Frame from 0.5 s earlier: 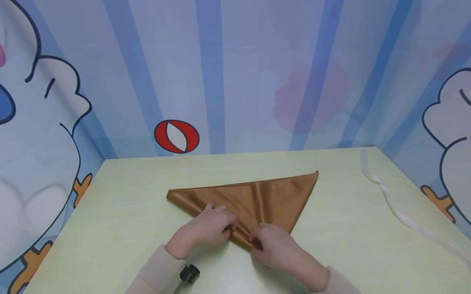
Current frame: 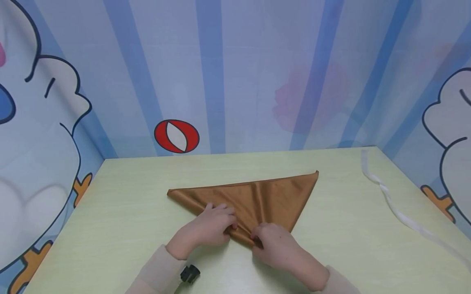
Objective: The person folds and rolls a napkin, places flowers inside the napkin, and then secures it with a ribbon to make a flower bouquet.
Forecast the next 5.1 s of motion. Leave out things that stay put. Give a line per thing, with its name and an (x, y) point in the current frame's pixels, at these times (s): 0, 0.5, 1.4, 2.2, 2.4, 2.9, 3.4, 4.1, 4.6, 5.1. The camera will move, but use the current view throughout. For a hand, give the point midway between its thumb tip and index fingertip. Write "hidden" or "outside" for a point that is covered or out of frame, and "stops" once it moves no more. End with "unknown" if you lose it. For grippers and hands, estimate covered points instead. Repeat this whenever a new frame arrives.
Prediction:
brown satin napkin: (250, 207) (250, 208) (249, 209) (249, 209) (249, 209) (248, 211) (249, 212) (249, 212) (245, 212) (237, 217)
left hand: (230, 226) (229, 227) (229, 226) (230, 226) (230, 226) (229, 227) (227, 226) (229, 227) (225, 230) (226, 243)

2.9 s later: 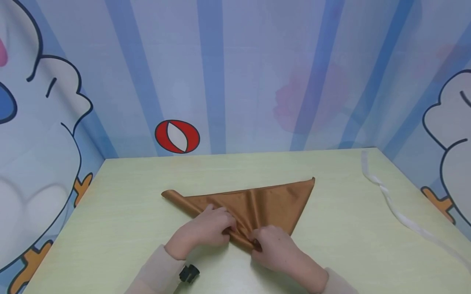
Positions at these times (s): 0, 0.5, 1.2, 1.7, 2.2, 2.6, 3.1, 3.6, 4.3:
brown satin napkin: (249, 212) (249, 213) (249, 213) (245, 213) (237, 218) stops
left hand: (229, 227) (227, 226) (229, 227) (225, 231) (226, 243) (226, 246) (226, 244) (224, 240) (225, 236)

